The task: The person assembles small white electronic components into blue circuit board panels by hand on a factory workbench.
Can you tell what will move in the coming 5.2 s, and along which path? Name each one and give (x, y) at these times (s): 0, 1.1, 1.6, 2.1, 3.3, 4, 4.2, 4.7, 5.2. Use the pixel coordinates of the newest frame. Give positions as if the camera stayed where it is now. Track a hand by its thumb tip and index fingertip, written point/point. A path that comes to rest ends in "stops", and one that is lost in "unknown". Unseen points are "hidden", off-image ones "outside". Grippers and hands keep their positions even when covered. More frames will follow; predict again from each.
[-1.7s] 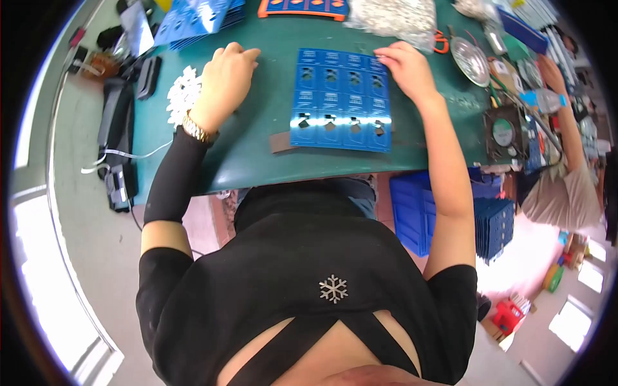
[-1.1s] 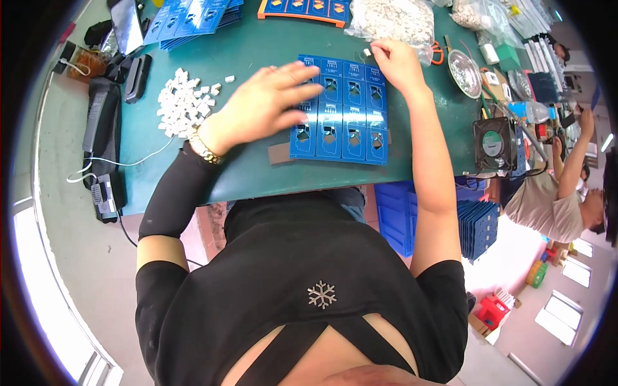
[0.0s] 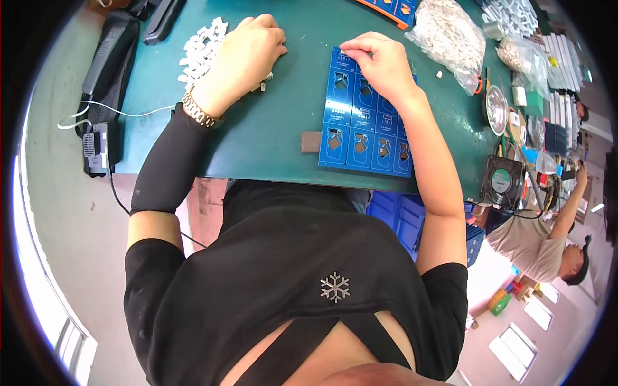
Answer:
small white connector: hidden (281, 45) (280, 46) (286, 30) (363, 43) (363, 58) stops
small white connector: (439, 73) (439, 73) (439, 73) (441, 71) (395, 67) stops
left hand: (281, 46)/(278, 38) (277, 47)/(277, 39) (273, 42)/(273, 36) (284, 35)/(290, 27) (361, 43)/(358, 35) (362, 54)/(362, 49) (359, 56)/(358, 51) (359, 55)/(359, 49) (358, 58)/(357, 57)
right hand: (349, 51)/(343, 46) (345, 49)/(339, 46) (338, 52)/(333, 43) (427, 69)/(434, 66) (387, 64)/(382, 58) (394, 62)/(390, 52) (417, 61)/(413, 50) (418, 62)/(414, 52) (446, 66)/(444, 54)

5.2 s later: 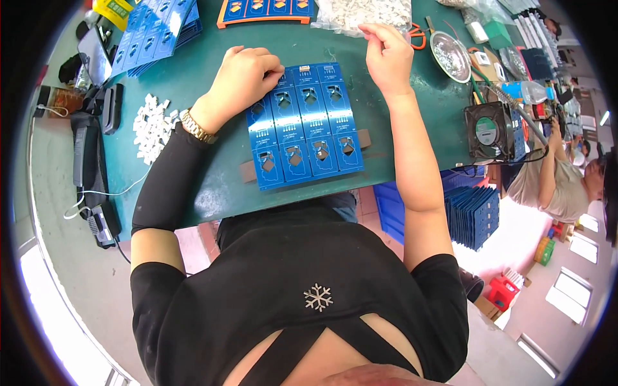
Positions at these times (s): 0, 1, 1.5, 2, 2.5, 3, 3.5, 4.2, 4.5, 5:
small white connector: hidden hidden hidden hidden hidden (360, 42) (341, 61) (328, 66) stops
handful of white connectors: hidden (360, 11) (387, 63) (401, 97) stops
left hand: (276, 73)/(276, 72) (261, 75)/(284, 68) (265, 75)/(283, 72) (269, 73)/(281, 69) (272, 73)/(283, 70) (270, 76)/(281, 68) (269, 77)/(281, 70) (268, 78)/(281, 67) (273, 74)/(281, 68) (256, 60)/(260, 53)
right hand: (369, 36)/(360, 26) (358, 15)/(352, 9) (385, 63)/(384, 54) (391, 55)/(388, 48) (376, 32)/(377, 27) (367, 39)/(365, 33) (344, 58)/(344, 52) (333, 63)/(330, 61) stops

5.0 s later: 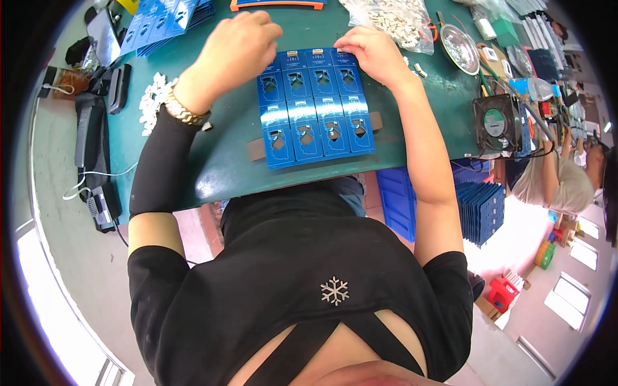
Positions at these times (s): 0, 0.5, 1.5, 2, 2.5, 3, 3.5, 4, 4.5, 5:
small white connector: hidden (184, 93) (208, 62) (245, 70) (253, 86) (267, 105) stops
small white connector: hidden hidden (398, 53) (396, 43) (393, 45) (393, 34) (290, 102) (291, 101) (293, 105) hidden
left hand: (269, 42)/(273, 35) (195, 89)/(195, 86) (206, 63)/(198, 61) (238, 69)/(240, 63) (249, 88)/(252, 80) (264, 103)/(270, 95) (259, 101)/(268, 95) (261, 108)/(268, 98) (209, 104)/(212, 87) (195, 88)/(196, 84)
right hand: (344, 47)/(338, 43) (343, 55)/(337, 51) (398, 51)/(400, 47) (400, 44)/(398, 38) (393, 49)/(397, 42) (402, 40)/(398, 33) (294, 96)/(290, 92) (297, 95)/(291, 91) (297, 102)/(293, 99) (287, 94)/(289, 92)

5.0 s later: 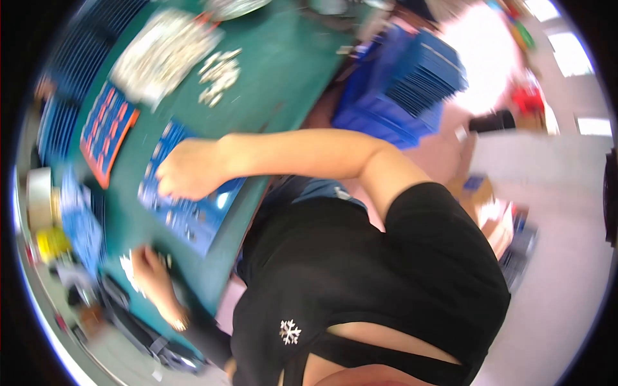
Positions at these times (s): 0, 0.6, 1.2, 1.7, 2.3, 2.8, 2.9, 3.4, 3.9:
small white connector: hidden (137, 259) (145, 241) (158, 216) (159, 197) (175, 172) (180, 175) stops
small white connector: hidden hidden hidden (244, 126) (248, 122) (192, 150) (194, 154) stops
left hand: (146, 249)/(144, 246) (133, 239)/(131, 236) (121, 205)/(116, 197) (160, 223)/(155, 216) (165, 201)/(160, 194) (179, 176)/(176, 169) (180, 176)/(179, 169) (180, 178)/(178, 171) (177, 181)/(177, 174)
right hand: (178, 195)/(178, 192) (193, 107)/(196, 105) (182, 117)/(184, 103) (244, 107)/(239, 105) (254, 121)/(246, 117) (199, 141)/(191, 143) (200, 145)/(192, 151) (198, 147)/(193, 153) (194, 153)/(188, 155)

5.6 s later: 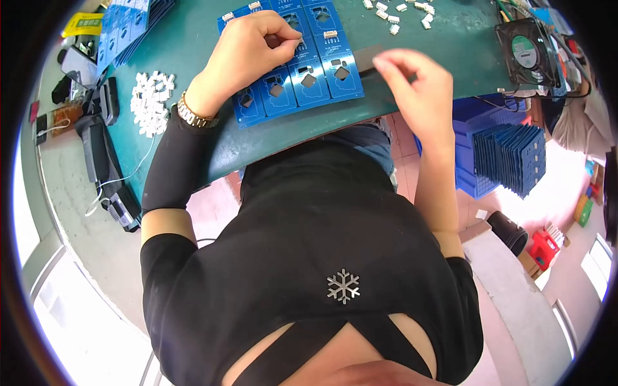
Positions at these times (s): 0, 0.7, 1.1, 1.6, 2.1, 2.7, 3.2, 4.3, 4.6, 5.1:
blue circuit board panel: (288, 54) (289, 52) (288, 53) (289, 55) (296, 40) outside outside outside outside outside
blue circuit board panel: (124, 29) (124, 29) (124, 29) (124, 29) (124, 29) (124, 29) (124, 29) (124, 29) (124, 29) (135, 7)
small white connector: (298, 40) (300, 35) (301, 36) (301, 40) outside stops
left hand: (291, 41)/(291, 36) (295, 40)/(295, 34) (296, 40)/(295, 34) (263, 40)/(295, 39) (217, 29)/outside (191, 81)/(203, 69) (196, 83)/(205, 67) (216, 87)/(217, 76) (212, 87)/(215, 75) (208, 86)/(211, 73)
right hand: (378, 61)/(379, 58) (357, 81)/(352, 79) (356, 82)/(353, 77) (356, 82)/(353, 77) (379, 86)/(369, 76) outside outside outside outside (159, 28)/(146, 14)

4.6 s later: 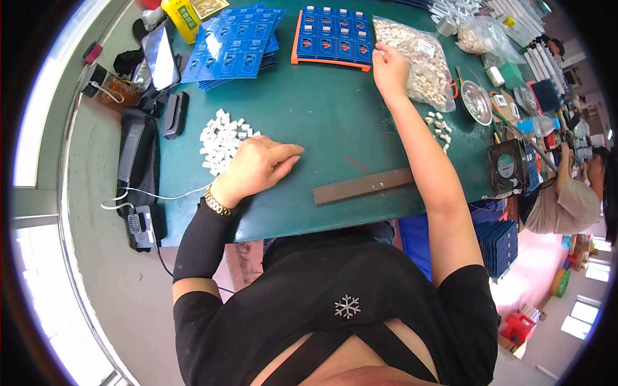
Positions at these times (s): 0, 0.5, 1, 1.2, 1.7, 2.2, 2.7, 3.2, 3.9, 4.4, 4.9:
blue circuit board panel: (238, 43) (245, 42) (245, 37) (357, 140) (358, 164) stops
small white connector: hidden hidden hidden hidden hidden (314, 104) (317, 114) (315, 118) stops
small white connector: hidden hidden hidden hidden hidden (409, 133) (404, 118) (333, 112) stops
left hand: (293, 160)/(301, 151) (292, 158)/(300, 149) (286, 159)/(293, 148) (249, 124)/(246, 104) (237, 119)/(234, 119) (311, 107)/(313, 97) (313, 115)/(312, 109) (311, 120)/(310, 114) (310, 120)/(310, 115) (310, 122)/(313, 115) (302, 119)/(315, 117)
right hand: (372, 52)/(372, 50) (252, 77)/(247, 55) (293, 58)/(286, 42) (420, 156)/(410, 143) (396, 197)/(388, 184) (413, 134)/(410, 129) (406, 120)/(406, 118) (338, 111)/(335, 109) stops

